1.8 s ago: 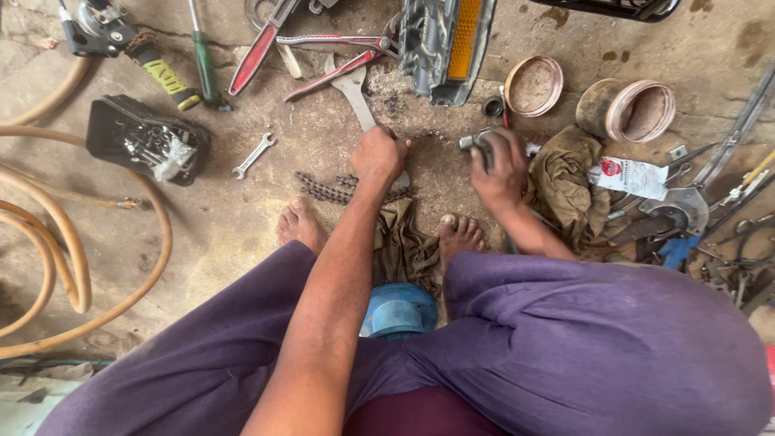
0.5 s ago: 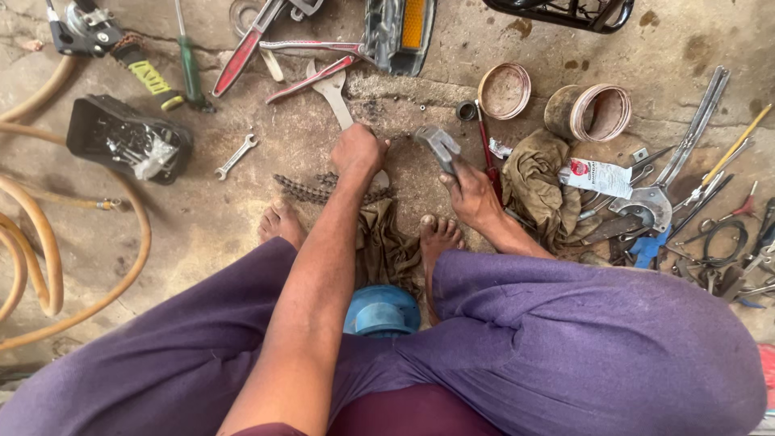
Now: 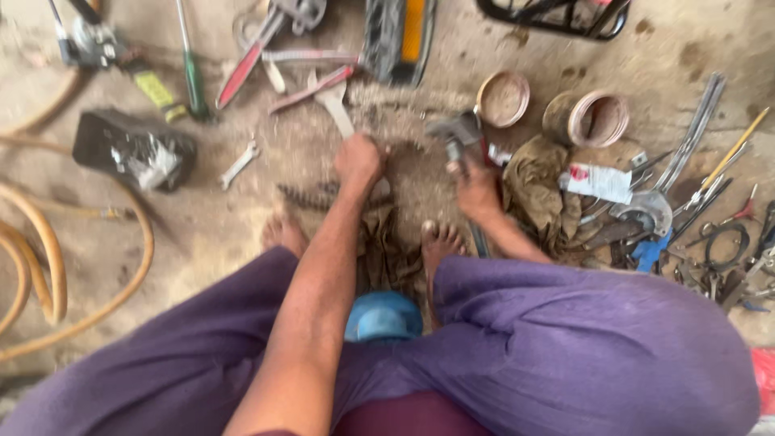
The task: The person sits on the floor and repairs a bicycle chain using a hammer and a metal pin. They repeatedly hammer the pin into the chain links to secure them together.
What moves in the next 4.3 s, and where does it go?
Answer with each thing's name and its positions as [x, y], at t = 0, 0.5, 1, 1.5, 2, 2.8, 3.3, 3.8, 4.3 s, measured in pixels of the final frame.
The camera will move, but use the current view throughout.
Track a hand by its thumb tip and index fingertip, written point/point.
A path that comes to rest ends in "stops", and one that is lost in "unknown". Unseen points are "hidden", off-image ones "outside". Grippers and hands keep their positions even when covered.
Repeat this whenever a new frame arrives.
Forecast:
steel claw hammer: [461, 160] [511, 167] stops
short piece of bicycle chain: [395, 147] [404, 148] [410, 142] [407, 144] [403, 142] [401, 144] stops
right hand: [448, 159]/[459, 149] [468, 176]/[468, 163] [456, 170]/[465, 160] [421, 139]/[426, 135] [493, 174]/[505, 162] [435, 141]/[429, 141] [430, 131]/[422, 136] [418, 143]/[421, 136] [414, 142]/[413, 135]

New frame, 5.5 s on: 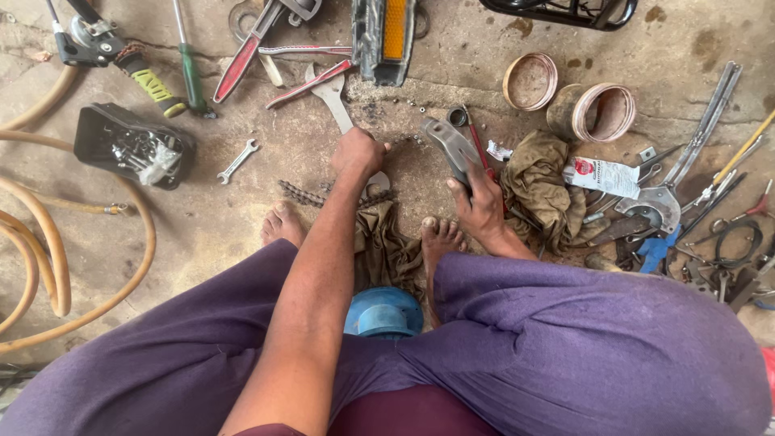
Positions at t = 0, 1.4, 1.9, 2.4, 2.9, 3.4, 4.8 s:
steel claw hammer: [464, 167] [474, 182] stops
short piece of bicycle chain: [398, 142] [435, 154] [429, 144] [424, 136] hidden hidden [393, 145]
left hand: [387, 146]/[371, 156] [433, 167]/[434, 155] [432, 150]/[428, 146] [418, 140]/[413, 132] [240, 127]/[239, 132] [215, 126]/[211, 129] [346, 152]/[357, 126]
right hand: [455, 183]/[464, 154] [442, 154]/[434, 145] [433, 142]/[431, 141] [433, 138]/[430, 127] [459, 138]/[460, 125] [452, 150]/[455, 142] [445, 116]/[438, 97]

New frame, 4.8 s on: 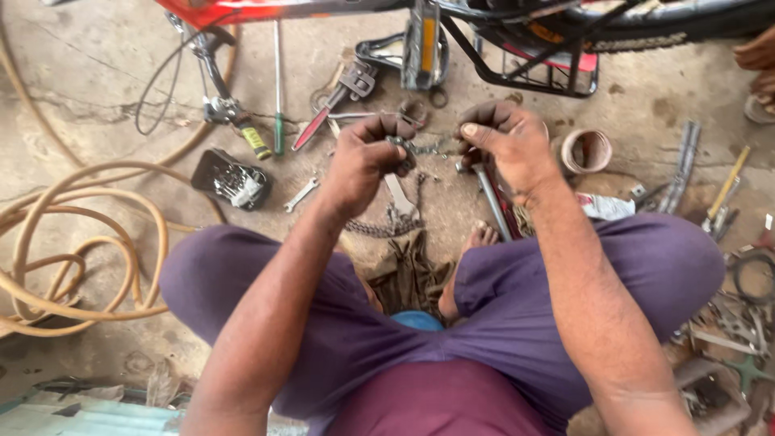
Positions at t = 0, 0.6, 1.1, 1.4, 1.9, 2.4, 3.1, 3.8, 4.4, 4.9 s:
short piece of bicycle chain: [430, 148] [429, 137] [448, 128] [437, 139] [430, 142] [432, 138] [442, 134] [434, 133] [434, 136] [439, 131]
left hand: [398, 152]/[407, 133] [419, 137]/[424, 122] [428, 138]/[434, 128] [436, 137]/[434, 128] [421, 145]/[421, 134] [409, 138]/[415, 126] [415, 129]/[418, 119] [414, 130]/[417, 119] [412, 129]/[415, 120] [421, 122]/[418, 131]
right hand: [465, 127]/[460, 118] [449, 143]/[440, 133] [466, 131]/[468, 116] [440, 157]/[434, 117] [437, 154]/[438, 142] [450, 157]/[447, 137] [476, 149]/[467, 123] [444, 154]/[442, 133] [442, 153]/[443, 135] [451, 140]/[451, 138]

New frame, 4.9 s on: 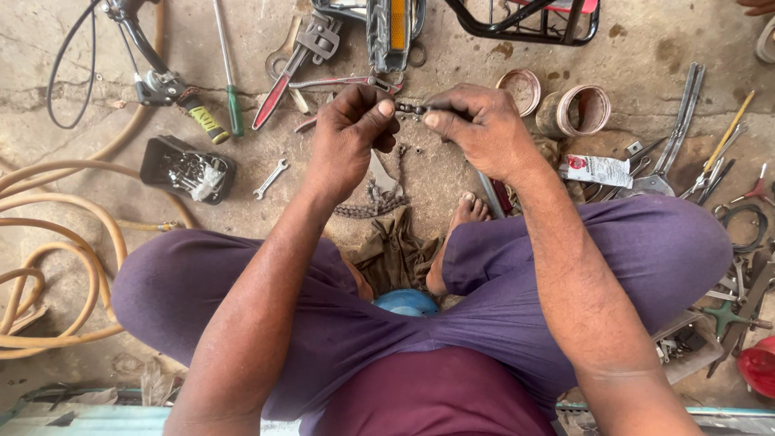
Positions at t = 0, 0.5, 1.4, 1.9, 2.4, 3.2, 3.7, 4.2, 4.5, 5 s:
short piece of bicycle chain: [413, 109] [412, 114] [407, 110] [413, 115] [414, 113] [421, 111] [426, 108] [427, 108] [427, 117] [421, 113]
left hand: [390, 101]/[389, 111] [376, 91]/[383, 117] [375, 88]/[380, 113] [376, 89]/[384, 116] [374, 89]/[379, 114] [381, 91]/[386, 119] [385, 92]/[391, 118] [387, 93]/[392, 120] [394, 102]/[400, 106] [395, 116]/[399, 116]
right hand: [427, 119]/[428, 115] [429, 112]/[426, 119] [427, 122]/[422, 112] [422, 132]/[417, 112] [426, 128]/[422, 110] [436, 123]/[431, 107] [441, 118]/[437, 103] [442, 118]/[438, 104] [434, 131]/[429, 116] [438, 133]/[429, 100]

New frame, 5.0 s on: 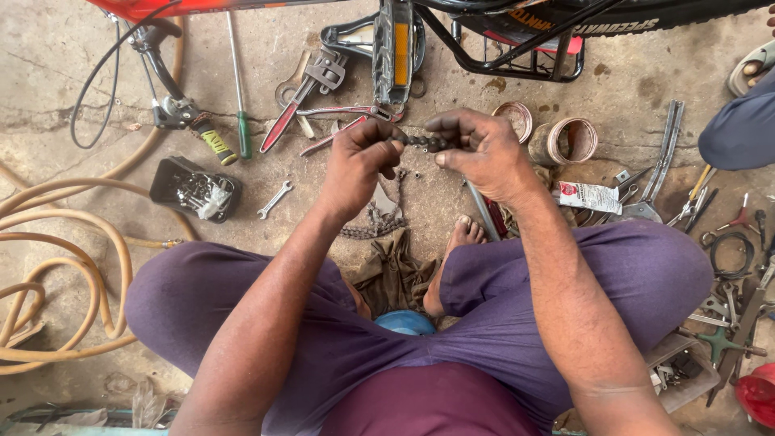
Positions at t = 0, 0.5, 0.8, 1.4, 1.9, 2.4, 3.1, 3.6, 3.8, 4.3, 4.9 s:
short piece of bicycle chain: [421, 142] [422, 142] [424, 142] [426, 144] [430, 153] [436, 162] [486, 135] [413, 184] [412, 195] stops
left hand: [397, 144]/[401, 145] [390, 139]/[395, 142] [391, 141]/[406, 141] [420, 158]/[423, 146] [418, 161]/[424, 159] [429, 175]/[429, 160] [470, 156]/[474, 139] [411, 197]/[406, 192] [412, 209]/[408, 207] [404, 209]/[403, 207] [406, 206]/[403, 207]
right hand: [437, 161]/[429, 131] [444, 144]/[436, 129] [445, 137]/[439, 125] [445, 132]/[436, 130] [447, 139]/[442, 139] [455, 159]/[449, 149] [514, 135]/[510, 125] [428, 178]/[408, 160] [422, 185]/[414, 176] [421, 181]/[419, 170] [474, 207]/[482, 195]

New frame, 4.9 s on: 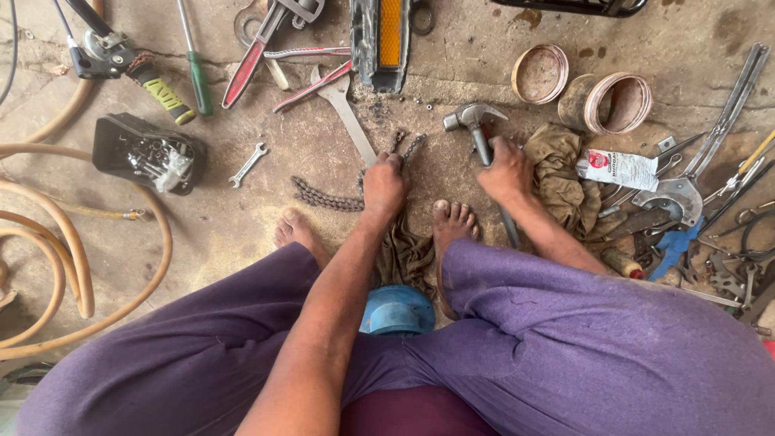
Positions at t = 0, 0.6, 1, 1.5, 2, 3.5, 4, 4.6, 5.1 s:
steel claw hammer: [486, 155] [468, 162] [472, 154] [488, 149] [488, 149] [488, 149] [480, 150] [472, 166] [458, 162]
right hand: [480, 166]/[492, 153] [463, 179]/[461, 152] [466, 161]/[470, 142] [440, 119]/[437, 112] [417, 108]/[423, 110] [421, 141]/[417, 133] [466, 148]/[474, 128] [462, 176]/[470, 148] [455, 169]/[462, 138]

